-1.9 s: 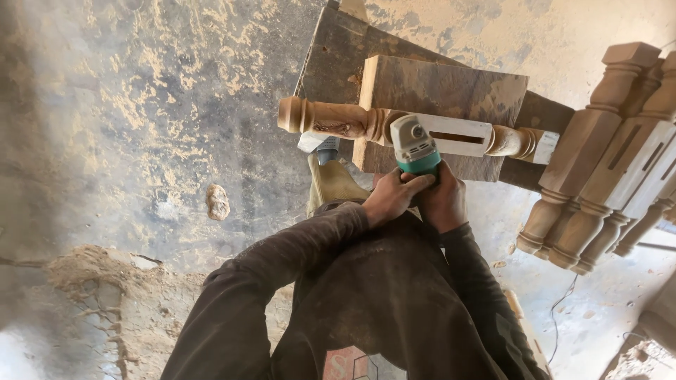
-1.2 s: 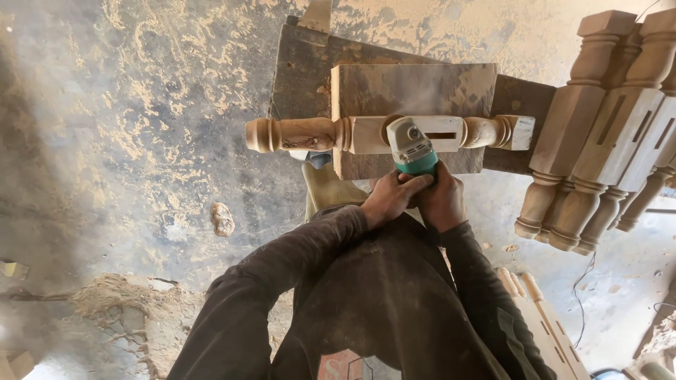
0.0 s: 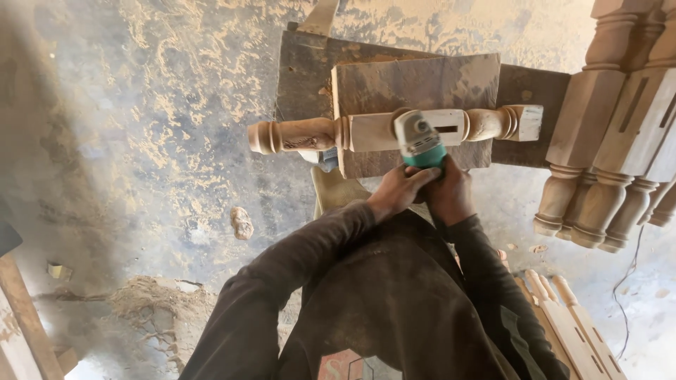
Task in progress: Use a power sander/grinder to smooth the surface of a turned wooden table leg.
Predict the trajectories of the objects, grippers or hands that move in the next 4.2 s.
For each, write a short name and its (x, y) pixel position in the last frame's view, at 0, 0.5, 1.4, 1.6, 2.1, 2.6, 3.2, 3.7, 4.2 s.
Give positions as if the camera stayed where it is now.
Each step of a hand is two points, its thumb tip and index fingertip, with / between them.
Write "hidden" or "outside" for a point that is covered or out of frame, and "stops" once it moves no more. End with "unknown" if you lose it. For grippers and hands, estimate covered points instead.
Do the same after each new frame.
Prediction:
green angle grinder: (421, 146) (402, 145) (454, 171) (413, 174) (418, 167) (561, 157) (588, 131) (588, 127) (588, 146)
left hand: (435, 172)/(429, 172) (414, 167)/(418, 168) (461, 201)/(453, 197) (425, 203)/(426, 198) (431, 192)/(429, 192) (456, 106)/(438, 92) (431, 87)/(409, 104) stops
right hand: (418, 171)/(428, 161) (407, 170)/(417, 154) (442, 189)/(454, 190) (412, 201)/(425, 185) (420, 193)/(434, 178) (548, 174)/(561, 166) (578, 150)/(587, 143) (576, 146)/(584, 139) (579, 166)/(588, 155)

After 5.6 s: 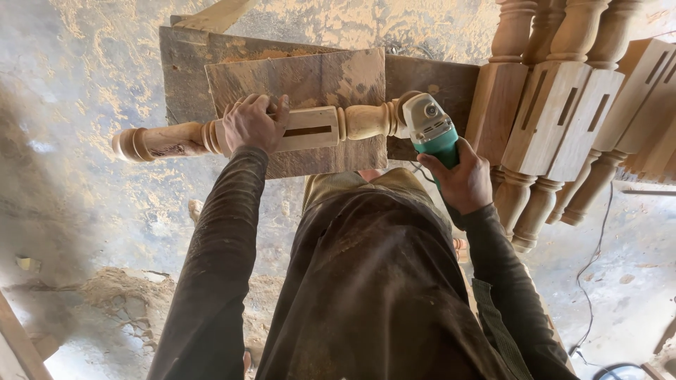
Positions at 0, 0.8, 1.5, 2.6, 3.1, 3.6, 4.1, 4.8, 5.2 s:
green angle grinder: (433, 133) (445, 156) (476, 175) (309, 183) (324, 203) (307, 197) (254, 191) (327, 201) (352, 193)
turned wooden table leg: (279, 130) (279, 130) (270, 131) (290, 140) stops
left hand: (286, 98)/(272, 118) (284, 97)/(271, 117) (267, 149)/(259, 109) (266, 205)/(299, 195) (325, 236)/(338, 218) (307, 228)/(318, 217) (266, 216)/(274, 203) (331, 228)/(339, 219) (352, 224)/(360, 212)
right hand: (421, 157)/(444, 152) (428, 176)/(449, 166) (465, 188)/(466, 190) (317, 213)/(320, 197) (306, 238)/(312, 233) (296, 235)/(306, 228) (253, 230)/(272, 211) (315, 236)/(330, 227) (335, 225)/(344, 224)

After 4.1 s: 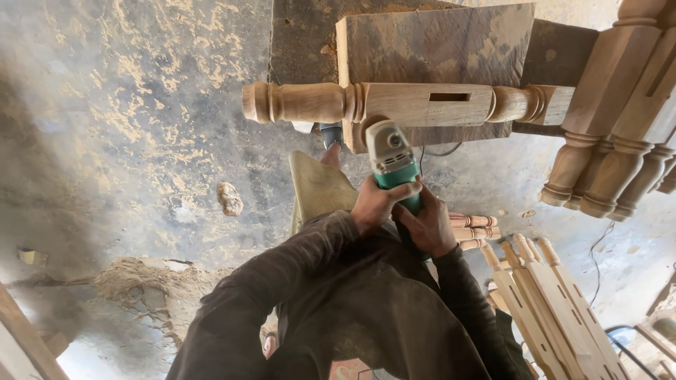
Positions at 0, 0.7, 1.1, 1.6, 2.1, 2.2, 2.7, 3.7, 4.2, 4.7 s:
green angle grinder: (393, 163) (462, 173) (485, 164) (409, 157) (435, 155) (450, 158) (488, 144) (415, 138) (417, 132) (484, 140)
left hand: (416, 187)/(413, 175) (479, 199)/(477, 190) (497, 195)/(489, 185) (432, 181)/(432, 169) (454, 181)/(451, 171) (469, 185)/(465, 176) (496, 175)/(490, 168) (435, 164)/(431, 156) (437, 157)/(434, 150) (503, 166)/(497, 162)
right hand: (396, 203)/(405, 184) (452, 208)/(457, 199) (470, 197)/(466, 197) (411, 196)/(419, 181) (432, 195)/(436, 190) (443, 196)/(446, 193) (474, 179)/(469, 181) (414, 177)/(418, 173) (420, 175)/(424, 169) (474, 179)/(476, 177)

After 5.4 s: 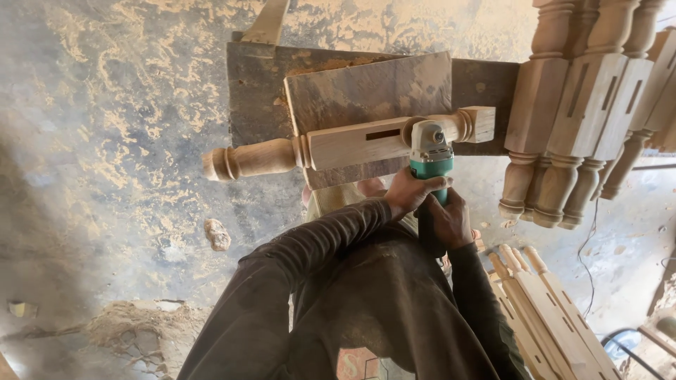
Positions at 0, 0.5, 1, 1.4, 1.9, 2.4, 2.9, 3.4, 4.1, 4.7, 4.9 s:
green angle grinder: (431, 158) (353, 166) (423, 163) (355, 176) (420, 170) (406, 172) (342, 190) (390, 185) (404, 181) (497, 163) (542, 145)
left hand: (447, 184)/(441, 178) (379, 180)/(382, 174) (432, 190)/(427, 185) (379, 194)/(381, 185) (437, 194)/(433, 185) (424, 198)/(419, 189) (366, 206)/(366, 192) (411, 207)/(408, 196) (423, 210)/(417, 198) (514, 198)/(499, 177) (495, 182)/(490, 161)
right hand: (427, 191)/(427, 194) (369, 201)/(376, 185) (412, 195)/(413, 196) (365, 210)/(374, 193) (416, 203)/(417, 201) (402, 206)/(406, 202) (355, 221)/(361, 200) (395, 219)/(402, 206) (403, 213)/(407, 210) (484, 196)/(488, 178) (523, 182)/(529, 160)

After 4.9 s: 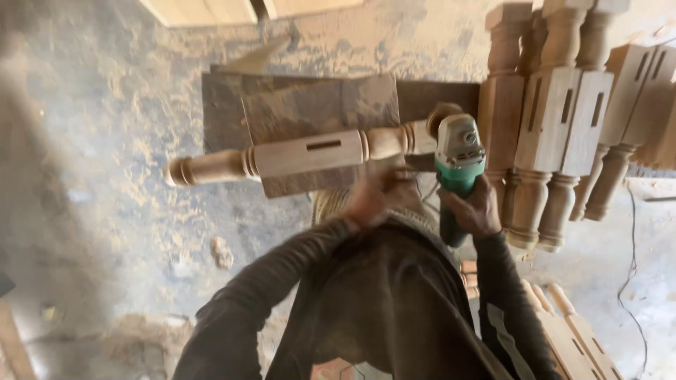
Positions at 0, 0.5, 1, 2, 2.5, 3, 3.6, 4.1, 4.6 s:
green angle grinder: (459, 161) (464, 177) (457, 165) (474, 150) (472, 164) (482, 173) (490, 174) (481, 159) (483, 162)
left hand: (409, 196)/(410, 177) (333, 127)/(321, 137) (335, 125)/(321, 135) stops
right hand: (441, 198)/(452, 177) (454, 202)/(468, 181) (448, 188)/(460, 171) (460, 173)/(472, 164) (459, 187)/(472, 174) (468, 196)/(481, 181) (476, 197)/(488, 182) (470, 184)/(480, 172) (472, 185)/(483, 173)

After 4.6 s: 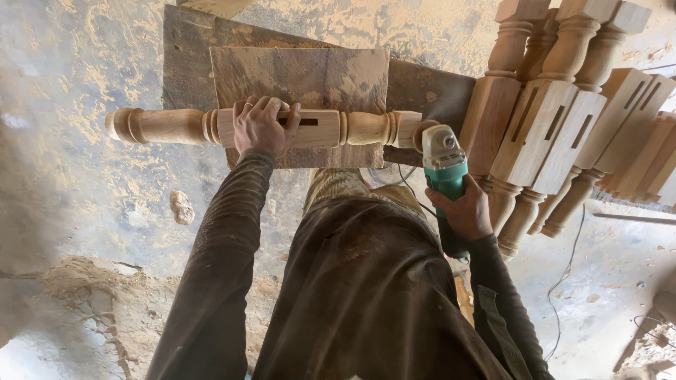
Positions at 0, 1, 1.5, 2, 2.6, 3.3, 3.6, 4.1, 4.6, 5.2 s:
green angle grinder: (446, 168) (427, 154) (430, 168) (439, 170) (437, 151) (437, 154) (429, 171) (468, 183) (449, 221) (377, 210)
turned wooden table leg: (275, 128) (274, 127) (276, 125) (278, 125) (274, 126) (276, 125) (275, 123) (283, 122) (257, 121) (233, 123)
left hand: (298, 105)/(281, 115) (298, 104)/(281, 114) (298, 102)/(282, 111) (299, 101)/(282, 111) (297, 102)/(281, 112) (297, 101)/(281, 111) (296, 99)/(279, 110) (311, 135)/(289, 101) (272, 150)/(273, 113) (274, 113)/(258, 93)
right hand: (429, 191)/(444, 179) (411, 179)/(426, 169) (413, 192)/(429, 178) (421, 194)/(436, 181) (419, 178)/(433, 167) (419, 179)/(433, 169) (416, 196)/(432, 180) (447, 203)/(457, 194) (426, 234)/(435, 226) (357, 228)/(371, 220)

